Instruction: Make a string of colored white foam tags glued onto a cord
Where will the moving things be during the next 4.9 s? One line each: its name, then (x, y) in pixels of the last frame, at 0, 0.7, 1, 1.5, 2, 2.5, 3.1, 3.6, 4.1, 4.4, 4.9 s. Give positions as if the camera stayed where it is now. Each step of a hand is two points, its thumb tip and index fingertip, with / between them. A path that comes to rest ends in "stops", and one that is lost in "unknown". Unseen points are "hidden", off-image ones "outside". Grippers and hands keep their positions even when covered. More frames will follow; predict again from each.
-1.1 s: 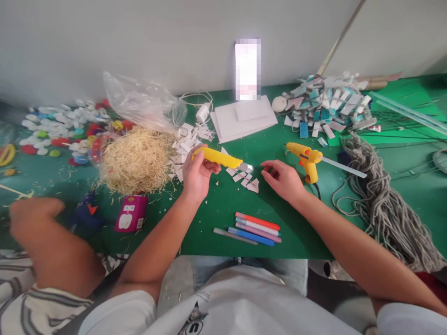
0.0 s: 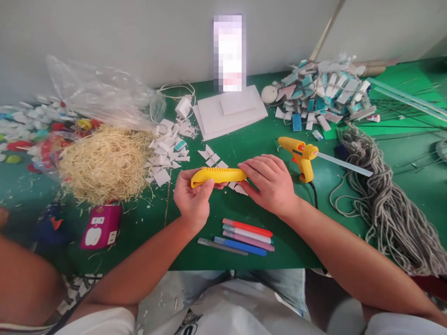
yellow utility knife: (220, 175) (217, 179) (216, 181) (218, 181) (218, 181) (214, 186) (202, 207) (210, 203) (212, 204) stops
left hand: (212, 179)/(202, 174) (212, 185)/(209, 176) (217, 187)/(209, 179) (218, 188)/(217, 182) (218, 188)/(217, 184) (232, 198)/(226, 179) (220, 198)/(221, 192) (226, 198)/(229, 193) (228, 198)/(231, 193) (229, 198)/(232, 190) (229, 199)/(233, 194)
right hand: (238, 179)/(236, 169) (235, 185)/(233, 173) (233, 188)/(232, 175) (234, 189)/(232, 176) (233, 191)/(232, 177) (232, 193)/(228, 179) (247, 195)/(243, 178) (248, 192)/(242, 181) stops

